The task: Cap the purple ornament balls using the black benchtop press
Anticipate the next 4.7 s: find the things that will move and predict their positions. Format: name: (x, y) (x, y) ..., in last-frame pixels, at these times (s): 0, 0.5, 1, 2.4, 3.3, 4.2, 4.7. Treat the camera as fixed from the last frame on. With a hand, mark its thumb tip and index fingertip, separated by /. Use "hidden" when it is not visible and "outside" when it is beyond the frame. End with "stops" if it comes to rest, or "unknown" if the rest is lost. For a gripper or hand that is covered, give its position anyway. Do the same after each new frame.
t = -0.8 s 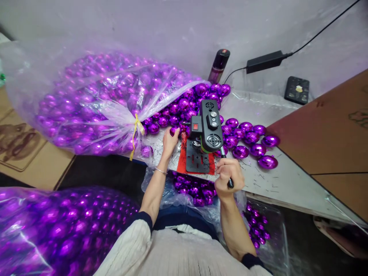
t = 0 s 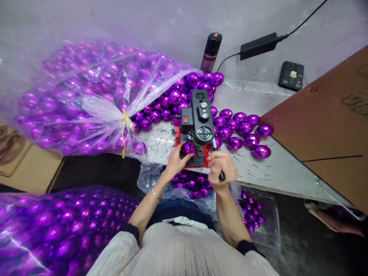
shiny purple ornament ball: (189, 148) (191, 149) (194, 150) (193, 165) hidden hidden hidden
shiny purple ornament ball: hidden hidden hidden hidden (161, 133) (193, 151) (193, 150)
left hand: (192, 153)/(185, 142) (194, 155)/(188, 142) (198, 157)/(192, 143) (197, 179)/(191, 159) (164, 133)/(158, 124) (198, 156)/(192, 142) (198, 157)/(191, 144)
right hand: (213, 161)/(208, 167) (213, 162)/(207, 167) (211, 163)/(206, 167) (221, 155)/(212, 166) (216, 159)/(208, 167) (216, 157)/(210, 165) (211, 167)/(204, 168)

